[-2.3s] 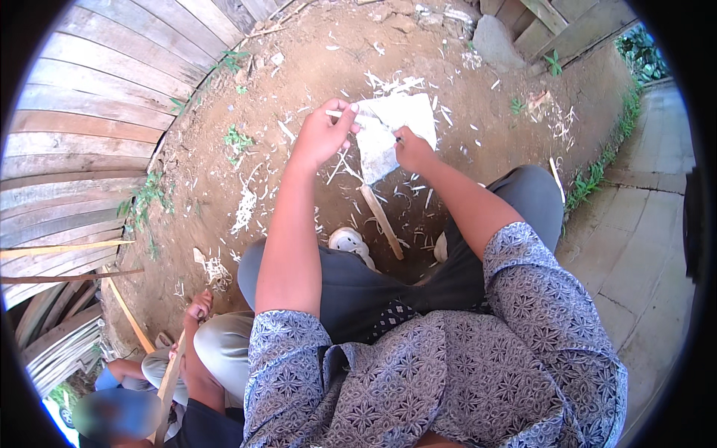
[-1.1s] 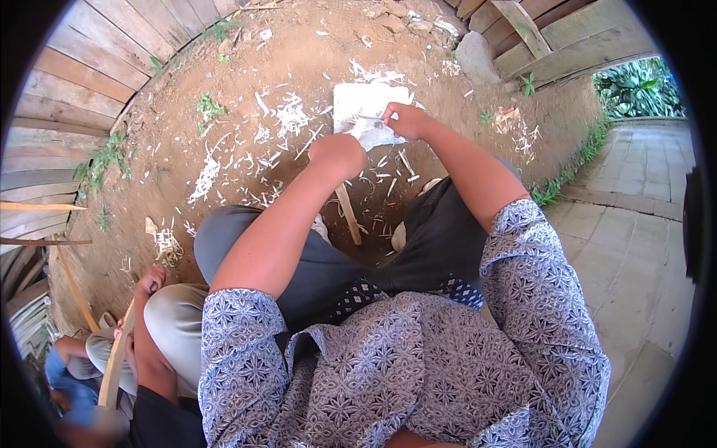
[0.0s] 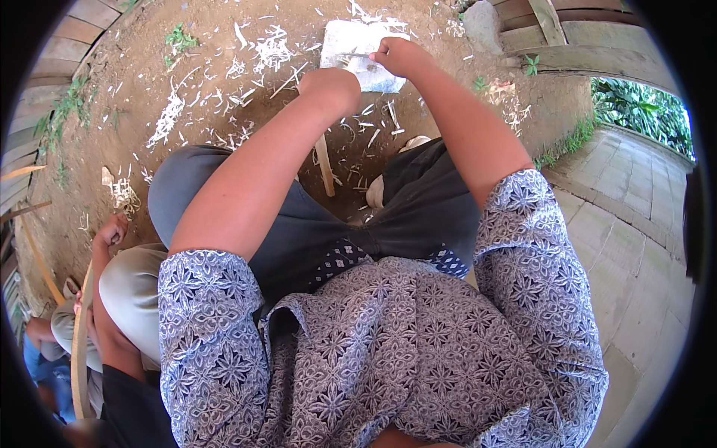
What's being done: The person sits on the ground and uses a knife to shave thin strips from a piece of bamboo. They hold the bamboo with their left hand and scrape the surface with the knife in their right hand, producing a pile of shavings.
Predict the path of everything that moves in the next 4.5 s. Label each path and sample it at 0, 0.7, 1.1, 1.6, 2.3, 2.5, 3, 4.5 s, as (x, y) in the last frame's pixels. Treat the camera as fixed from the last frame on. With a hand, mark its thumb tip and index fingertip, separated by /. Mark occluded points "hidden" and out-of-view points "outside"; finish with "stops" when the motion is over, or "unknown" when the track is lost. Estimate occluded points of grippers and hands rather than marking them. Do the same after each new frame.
left hand: (341, 102)/(336, 97) (339, 103)/(337, 102) (340, 102)/(340, 101) (339, 103)/(335, 103) (340, 103)/(334, 101) (345, 99)/(335, 96) (351, 85)/(334, 101) (349, 78)/(341, 100)

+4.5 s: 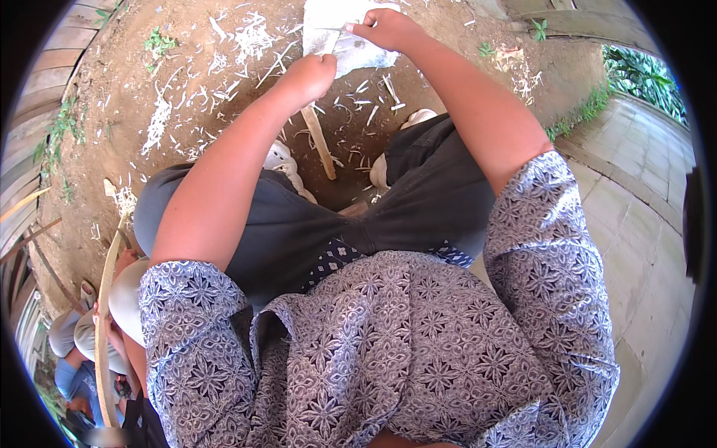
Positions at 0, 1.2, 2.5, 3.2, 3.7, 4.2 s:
small curved knife: (342, 29) (351, 28) (356, 22) (353, 30) (351, 32) (353, 24)
right hand: (346, 30)/(368, 32) (353, 29)/(370, 32) (361, 20)/(374, 22) (358, 26)/(372, 27) (357, 34)/(376, 34) (362, 25)/(375, 23)

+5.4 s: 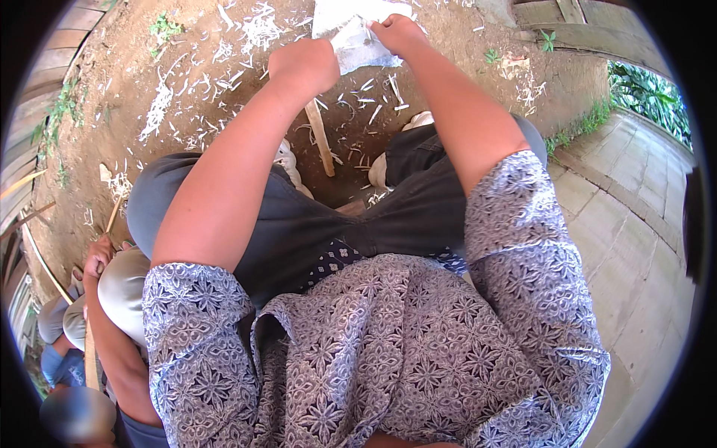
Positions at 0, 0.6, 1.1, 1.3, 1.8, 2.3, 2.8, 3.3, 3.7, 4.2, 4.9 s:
small curved knife: (369, 24) outside outside outside outside outside outside outside outside outside outside
short pale bamboo strip: (343, 36) outside outside outside outside outside outside outside outside outside outside
left hand: (331, 55)/(318, 57) outside outside outside outside outside outside outside outside outside outside
right hand: (368, 26)/(382, 31) outside outside outside outside outside outside outside outside outside outside

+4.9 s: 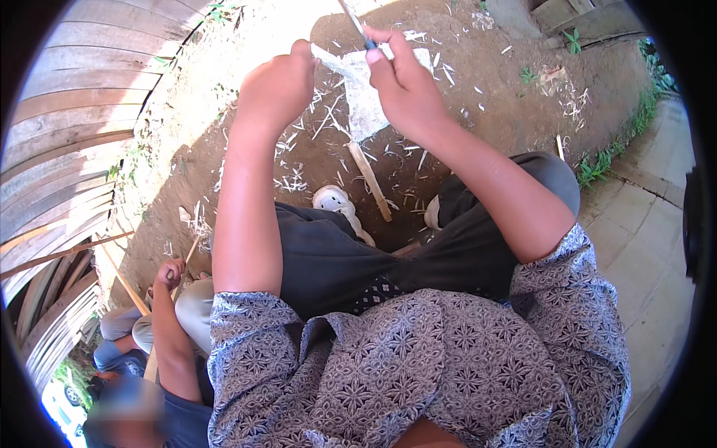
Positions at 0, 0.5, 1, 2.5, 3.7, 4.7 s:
small curved knife: (363, 35) (371, 27) (355, 74) (366, 50) (359, 71) (373, 45)
left hand: (309, 63)/(297, 64) (314, 61)/(301, 61) (306, 61)/(296, 59) (331, 65)/(311, 64) (324, 57)/(305, 63) (318, 58)/(296, 58)
right hand: (372, 59)/(365, 41) (371, 57)/(364, 42) (365, 88)/(367, 78) (383, 66)/(379, 55) (377, 70)/(378, 59) (368, 65)/(369, 42)

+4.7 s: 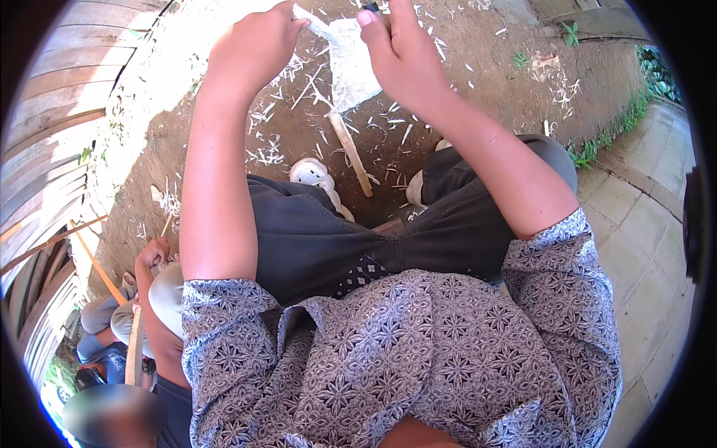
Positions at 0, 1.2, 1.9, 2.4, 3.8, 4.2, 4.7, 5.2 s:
small curved knife: (369, 7) (337, 31) (340, 28) (352, 39) (351, 35) (343, 34) (341, 27) (348, 39)
short pale bamboo strip: (315, 25) (316, 29) (320, 28) (327, 30) (333, 25) (322, 26) stops
right hand: (362, 26)/(364, 4) (355, 42)/(355, 38) (356, 49)/(345, 31) (372, 48)/(364, 29) (366, 58)/(353, 22) (353, 50)/(341, 26) (351, 42)/(344, 25) (356, 56)/(347, 38)

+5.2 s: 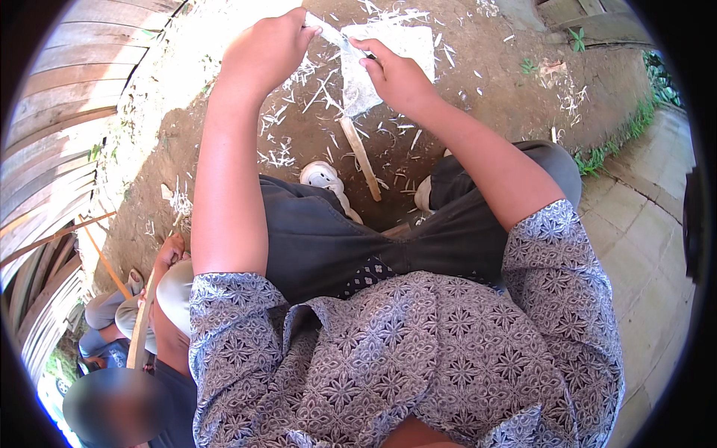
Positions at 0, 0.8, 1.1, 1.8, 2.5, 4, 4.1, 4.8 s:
small curved knife: (357, 47) (390, 4) (392, 7) (404, 18) (403, 9) (387, 37) (386, 33) (373, 17)
short pale bamboo strip: (329, 32) (334, 27) (335, 26) (340, 33) (344, 41) (337, 29) (335, 28) (330, 40)
left hand: (314, 29)/(295, 29) (320, 24)/(302, 22) (318, 26)/(306, 24) (321, 10)/(309, 4) (319, 23)/(317, 12) (322, 30)/(309, 28) (322, 30)/(307, 29) (315, 39)/(303, 31)
right hand: (365, 64)/(357, 45) (388, 30)/(389, 7) (393, 32)/(390, 19) (402, 40)/(402, 28) (386, 37)/(383, 23) (393, 58)/(394, 48) (391, 50)/(392, 41) (373, 33)/(376, 23)

